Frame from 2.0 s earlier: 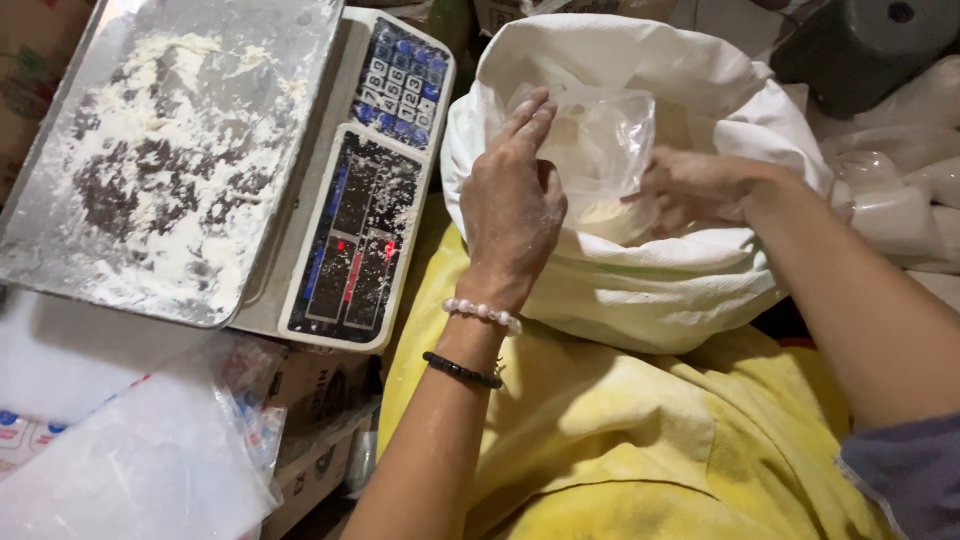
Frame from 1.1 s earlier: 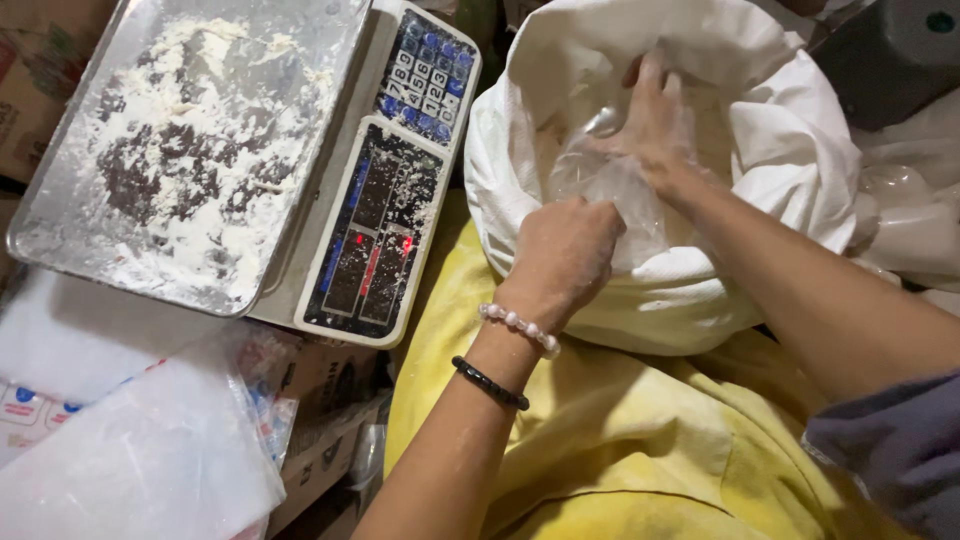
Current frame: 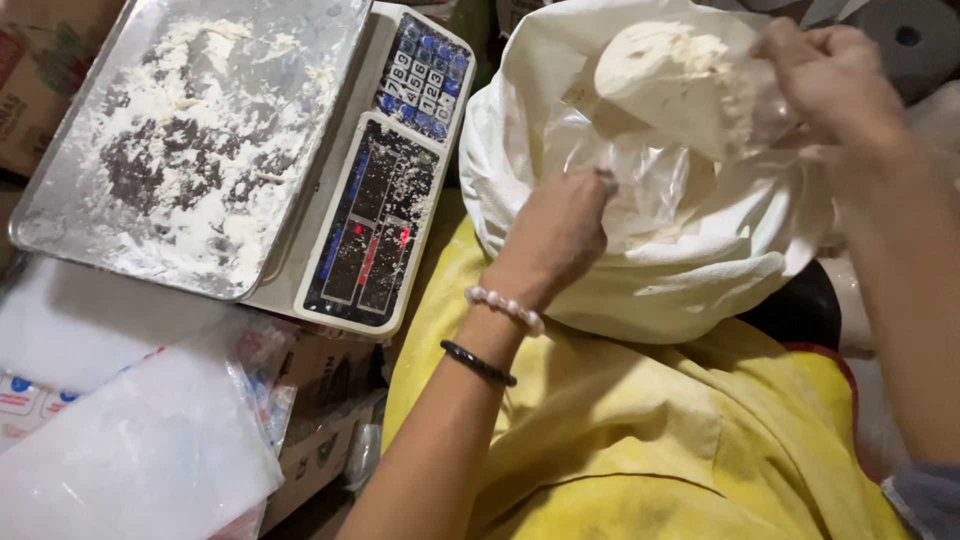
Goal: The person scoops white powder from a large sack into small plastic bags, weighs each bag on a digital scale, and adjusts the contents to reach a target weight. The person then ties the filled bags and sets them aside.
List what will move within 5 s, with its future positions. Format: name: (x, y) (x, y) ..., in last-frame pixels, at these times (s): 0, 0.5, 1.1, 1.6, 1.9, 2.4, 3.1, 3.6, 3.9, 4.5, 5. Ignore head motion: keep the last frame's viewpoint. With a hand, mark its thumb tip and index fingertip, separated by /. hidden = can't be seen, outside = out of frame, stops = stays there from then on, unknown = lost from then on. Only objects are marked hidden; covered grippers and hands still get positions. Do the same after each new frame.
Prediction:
small clear plastic bag: (633, 180) (636, 135) (618, 149) (627, 120) (617, 120) (590, 123) (591, 125) (595, 119) (591, 136) (595, 158) (583, 160)
translucent plastic scoop: (690, 85) (780, 58) (712, 60) (702, 34) (681, 42) (664, 92) (641, 190) (664, 170) (699, 113) (706, 46) (646, 50)
left hand: (587, 204)/(612, 198) (587, 158)/(591, 152) (660, 163)/(640, 93) (655, 109)/(612, 16) (610, 124)/(582, 44) (557, 115)/(538, 25) (567, 126)/(541, 26) (562, 119)/(542, 18) (568, 129)/(547, 27) (589, 128)/(566, 36) (591, 144)/(561, 52)
right hand: (767, 34)/(771, 63) outside/(883, 8) (687, 66)/outside (680, 53)/outside (708, 33)/outside (635, 153)/(694, 49) (626, 188)/(663, 147) (691, 134)/(715, 138) (774, 71)/(794, 83) (742, 6)/outside (605, 77)/outside

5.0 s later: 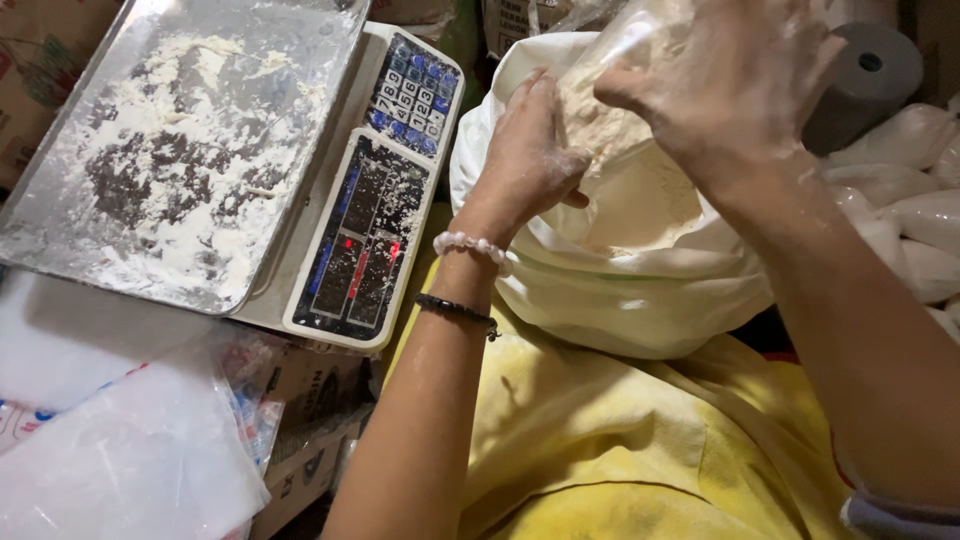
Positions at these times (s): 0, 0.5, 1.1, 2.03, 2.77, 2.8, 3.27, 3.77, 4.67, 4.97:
small clear plastic bag: (578, 177) (582, 162) (579, 156) (586, 158) (594, 169) (593, 168) (594, 166) (596, 159) (640, 155) (626, 168)
translucent plastic scoop: (638, 75) (629, 50) (661, 142) (671, 157) (687, 78) (684, 81) (671, 72) (753, 110) (683, 223) (683, 223)
left hand: (585, 162)/(556, 74) (569, 158)/(533, 75) (561, 162)/(526, 70) (563, 173)/(535, 84) (579, 174)/(555, 82) (580, 176)/(554, 85) (584, 173)/(558, 88) (577, 179)/(555, 84) (604, 169)/(605, 124) (590, 173)/(593, 146)
right hand: (599, 99)/outside (607, 68)/outside (630, 179)/(668, 95) (681, 134)/(729, 100) (707, 57)/outside (697, 60)/outside (710, 52)/(805, 36) (729, 121)/(827, 39) (674, 129)/(676, 139) (670, 136)/(677, 138)

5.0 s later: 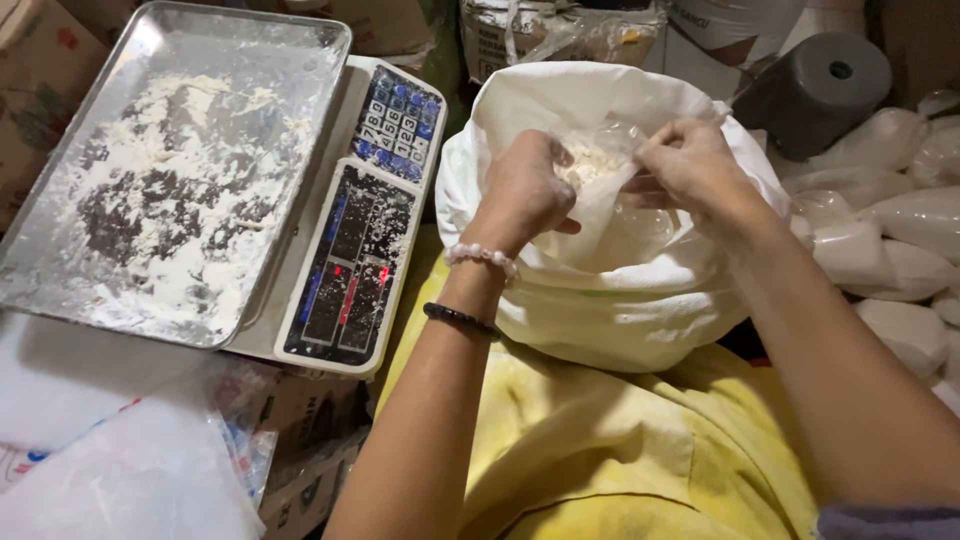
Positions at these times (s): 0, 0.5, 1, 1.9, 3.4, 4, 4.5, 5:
small clear plastic bag: (597, 183) (591, 191) (581, 188) (593, 188) (589, 117) (464, 56) (266, 49) (70, 73)
left hand: (562, 189)/(564, 164) (553, 193)/(558, 153) (543, 165)/(533, 162) (556, 146)/(557, 135) outside outside outside outside
right hand: (638, 151)/(645, 153) (635, 162)/(625, 169) (628, 144)/(632, 147) (649, 164)/(613, 135) outside outside outside outside

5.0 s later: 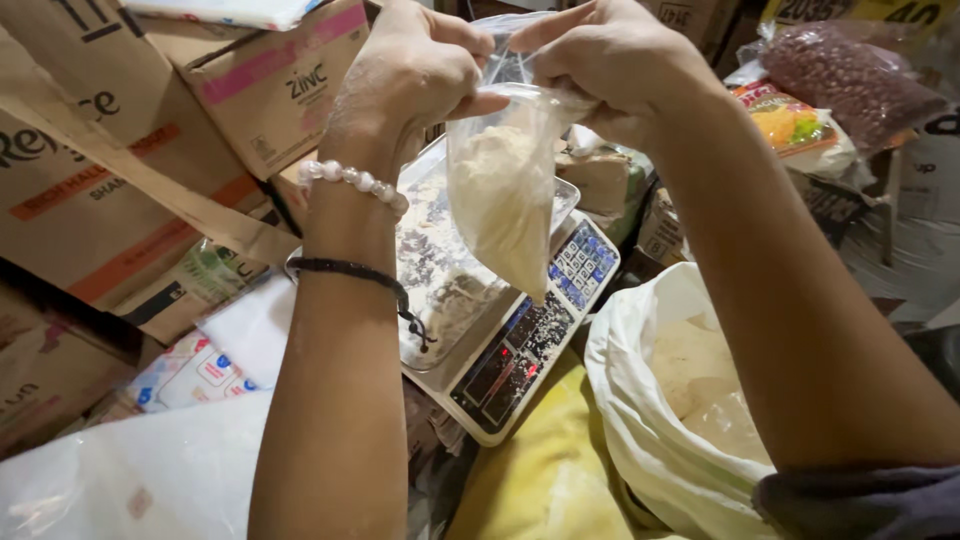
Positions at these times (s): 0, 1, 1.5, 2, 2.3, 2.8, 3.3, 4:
small clear plastic bag: (504, 177) (415, 187) (408, 187) (406, 194) (401, 188) (403, 191) (410, 176) (405, 176)
left hand: (469, 78)/(486, 50) (372, 108)/(376, 86) (369, 111)/(377, 93) (378, 123)/(388, 108) (345, 107)/(362, 99) (364, 98)/(373, 95) (362, 88)/(378, 79) (357, 30)/(313, 15)
right hand: (530, 70)/(509, 49) (431, 113)/(400, 81) (427, 119)/(403, 91) (430, 129)/(402, 99) (445, 110)/(404, 83) (432, 103)/(419, 91) (449, 94)/(421, 70) (392, 73)/(404, 56)

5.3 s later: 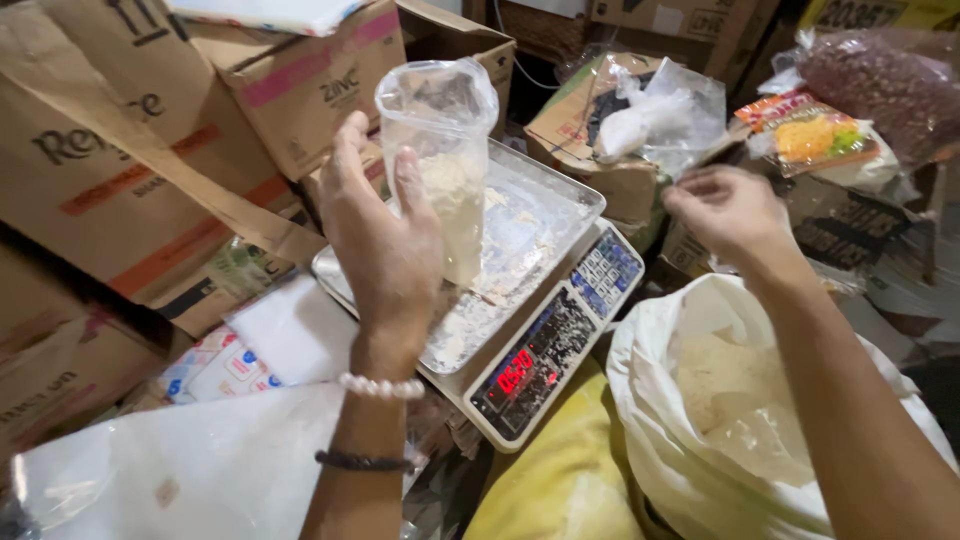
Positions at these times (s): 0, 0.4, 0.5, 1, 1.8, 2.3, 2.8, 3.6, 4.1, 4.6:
translucent plastic scoop: (762, 438) (753, 439) (747, 431) (739, 437) (752, 436) (814, 381) (792, 383) (790, 368) (815, 353) (813, 346)
left hand: (409, 153)/(361, 123) (624, 276)/(612, 238) (647, 288)/(636, 253) (735, 359)/(732, 337) (714, 417)/(713, 408) (726, 392)/(719, 346) (720, 402)/(726, 350) (724, 371)/(730, 350) (743, 358)/(749, 310) (724, 296)/(726, 254)
right hand: (675, 210)/(695, 195) (726, 377)/(773, 356) (722, 385)/(771, 362) (714, 420)/(775, 393) (733, 465)/(756, 409) (820, 388)/(853, 320) (792, 377)/(808, 326) (759, 390)/(829, 338) (781, 385)/(863, 321) (807, 347)/(886, 306)

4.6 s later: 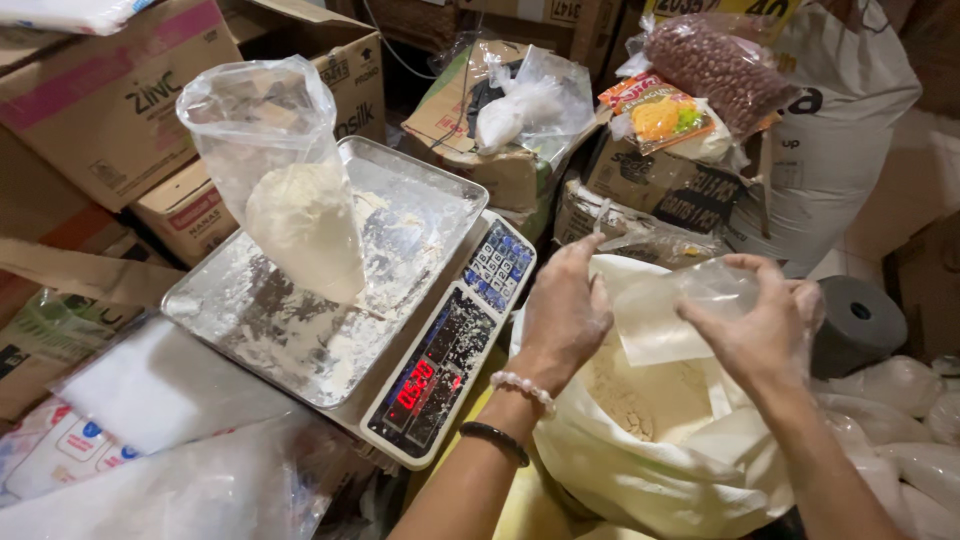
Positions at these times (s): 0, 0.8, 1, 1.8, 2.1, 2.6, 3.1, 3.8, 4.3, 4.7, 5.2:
small clear plastic bag: (282, 183) (282, 183) (282, 183) (298, 210) (298, 213) (299, 204) (294, 204) (288, 203) (286, 201) (285, 204) (296, 202)
translucent plastic scoop: (678, 312) (540, 182) (499, 116) (271, 78) (286, 93) (319, 125) (339, 113) (368, 56) (366, 37) (365, 38) (350, 99)
left hand: (598, 277)/(595, 235) (409, 200)/(398, 159) (349, 197)/(337, 157) (275, 241)/(216, 204) (285, 243)/(224, 204) (301, 226)/(254, 178) (293, 230)/(235, 187) (262, 228)/(190, 183) (263, 221)/(193, 168) (263, 221)/(195, 165) (271, 213)/(211, 164)
right hand: (678, 312)/(735, 263) (576, 166)/(614, 127) (529, 92)/(573, 55) (265, 112)/outside (281, 129)/(281, 29) (288, 138)/(332, 72) (336, 83)/(391, 67) (394, 9)/(438, 14) outside outside (345, 71)/(401, 35)

